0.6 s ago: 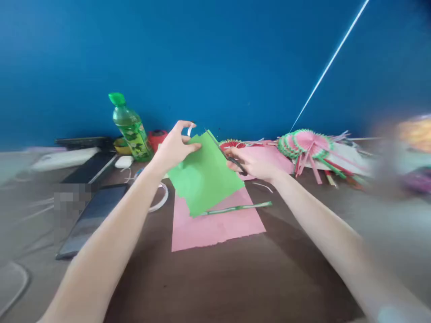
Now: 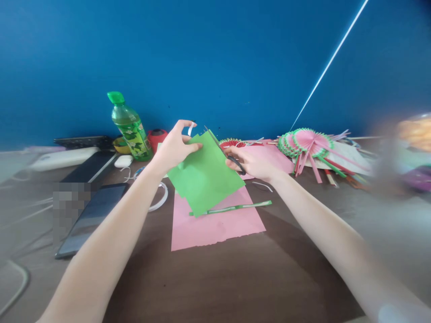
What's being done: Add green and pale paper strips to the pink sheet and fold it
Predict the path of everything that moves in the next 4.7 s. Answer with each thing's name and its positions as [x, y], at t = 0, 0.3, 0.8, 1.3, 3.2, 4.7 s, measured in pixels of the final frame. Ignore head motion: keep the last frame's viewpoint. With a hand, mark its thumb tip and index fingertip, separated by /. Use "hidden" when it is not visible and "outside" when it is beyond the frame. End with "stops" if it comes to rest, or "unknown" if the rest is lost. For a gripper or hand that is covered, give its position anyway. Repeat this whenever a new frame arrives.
green paper sheet: [205, 175] [206, 174] [205, 175] [205, 175] [186, 177] [180, 198]
black-handled scissors: [228, 158] [227, 157] [227, 158] [226, 157] [231, 163] [234, 175]
left hand: [201, 147]/[194, 127] [202, 147]/[194, 127] [202, 147]/[194, 127] [202, 148]/[194, 127] [190, 151]/[185, 127] [197, 171]/[207, 145]
right hand: [224, 163]/[222, 160] [223, 163]/[222, 160] [223, 164]/[222, 161] [222, 166]/[222, 161] [234, 169]/[231, 171] [236, 185]/[230, 183]

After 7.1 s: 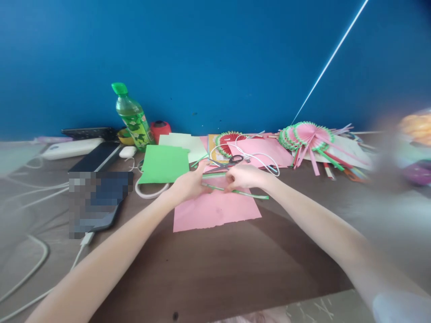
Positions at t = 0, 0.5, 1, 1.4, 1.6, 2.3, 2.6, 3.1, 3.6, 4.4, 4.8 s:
long green paper strip: [233, 190] [220, 210] [218, 218] [223, 220] [222, 220] [216, 227] stops
small green paper scrap: [201, 193] [190, 196] [190, 195] [191, 196] [190, 195] [190, 196] [190, 195] [190, 195] [189, 195] [167, 151] hidden
left hand: [210, 191]/[209, 162] [190, 198]/[197, 173] [191, 198]/[197, 173] [191, 199]/[197, 173] [192, 198]/[198, 174] [192, 197]/[197, 176] [192, 195]/[196, 175] [189, 187]/[194, 170] [189, 196]/[201, 175] [166, 171]/[169, 153] [167, 165]/[166, 163]
right hand: [224, 194]/[236, 187] [218, 213]/[230, 198] [217, 222]/[229, 211] [229, 220]/[231, 216] [230, 221]/[229, 217] [222, 216]/[222, 216] [222, 208]/[221, 208] [226, 196]/[225, 197] [226, 195]/[225, 195] [227, 193]/[225, 192] [228, 191]/[226, 191]

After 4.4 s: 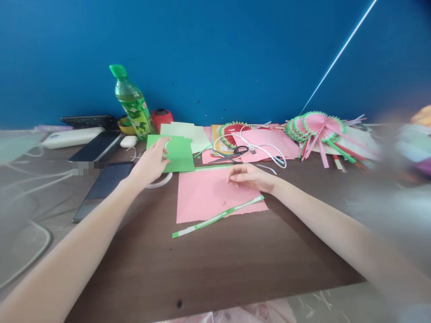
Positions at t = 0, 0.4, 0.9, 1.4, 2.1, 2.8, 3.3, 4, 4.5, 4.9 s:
long green paper strip: [220, 216] [220, 216] [220, 216] [220, 216] [220, 216] [220, 217] [218, 215] [222, 194] [222, 189] [226, 185]
short white tape piece: hidden hidden [163, 163] [166, 173] [164, 176] stops
left hand: [167, 160]/[171, 141] [168, 153]/[167, 152] [166, 166]/[167, 161] [168, 178]/[165, 173] [169, 175]/[161, 171] [204, 202]/[202, 206] [201, 223]/[202, 216] [203, 195]/[201, 202] [210, 191]/[208, 195] [209, 182]/[211, 181]
right hand: [232, 182]/[230, 181] [233, 180]/[230, 180] [233, 180]/[231, 180] [234, 180]/[231, 181] [232, 181]/[229, 182] [220, 219]/[222, 214] [223, 214]/[220, 212] [227, 196]/[226, 198] [220, 192]/[219, 194] [224, 182]/[221, 184]

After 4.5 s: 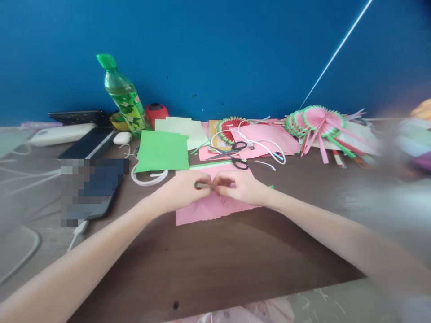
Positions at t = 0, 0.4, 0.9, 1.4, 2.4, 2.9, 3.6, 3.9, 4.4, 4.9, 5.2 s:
long green paper strip: [220, 187] [224, 183] [224, 184] [222, 185] [222, 186] [221, 186] [231, 179] [229, 179] [219, 182] stops
small white tape backing: hidden hidden hidden hidden hidden [213, 183] [160, 151] stops
left hand: [207, 188]/[205, 193] [206, 179]/[208, 179] [209, 183]/[212, 185] [211, 184]/[213, 186] [212, 187]/[213, 190] [206, 184]/[208, 189] [154, 149]/[152, 157] [178, 156]/[182, 153] [212, 185]/[213, 187] [214, 182]/[215, 186] [212, 186]/[215, 188]
right hand: [217, 190]/[216, 192] [222, 179]/[219, 181] [222, 184]/[217, 187] [221, 187]/[219, 190] [220, 189]/[218, 193] [222, 186]/[218, 190] [224, 178]/[217, 176] [224, 180]/[214, 178] [223, 182]/[218, 182] [221, 179]/[219, 179] [219, 182]/[219, 187]

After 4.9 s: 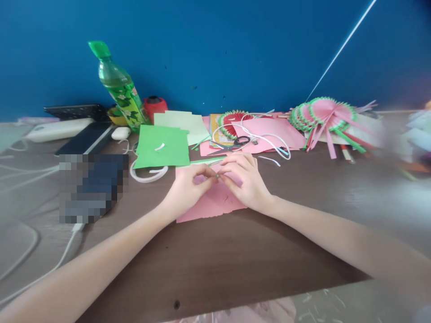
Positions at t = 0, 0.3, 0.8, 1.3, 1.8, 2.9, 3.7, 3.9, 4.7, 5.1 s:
long green paper strip: [219, 176] [218, 177] [218, 178] [216, 169] [212, 165] [227, 157] [213, 157] [216, 165] [217, 161] [216, 158]
white tape backing strip: hidden hidden hidden [246, 143] [265, 135] hidden hidden hidden hidden hidden
left hand: [215, 179]/[216, 183] [213, 183]/[217, 184] [213, 184]/[216, 185] [209, 178]/[210, 180] [206, 176]/[213, 171] [217, 182]/[220, 171] [216, 157]/[216, 171] [220, 165]/[222, 173] [220, 168]/[226, 172] [222, 171]/[232, 174]
right hand: [222, 175]/[221, 175] [220, 178]/[220, 183] [223, 177]/[221, 183] [258, 137]/[257, 139] [278, 130]/[272, 128] [238, 158]/[223, 138] [232, 166]/[219, 160] [226, 165]/[215, 162] [230, 162]/[219, 162] [232, 164]/[218, 164]

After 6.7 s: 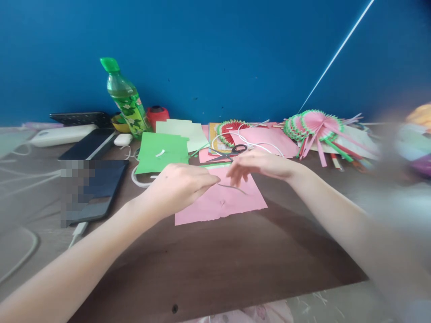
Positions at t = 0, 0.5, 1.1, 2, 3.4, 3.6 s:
long green paper strip: [219, 184] [222, 183] [221, 193] [224, 209] [226, 214] [226, 214]
left hand: [211, 180]/[215, 185] [211, 181]/[215, 181] [194, 203]/[196, 207] [185, 215]/[187, 213] [191, 220]/[187, 218] [191, 220]/[187, 218]
right hand: [235, 160]/[230, 177] [231, 193]/[233, 194] [250, 198]/[253, 196] [254, 213]/[258, 210] [250, 218]/[261, 211] [249, 217]/[262, 211]

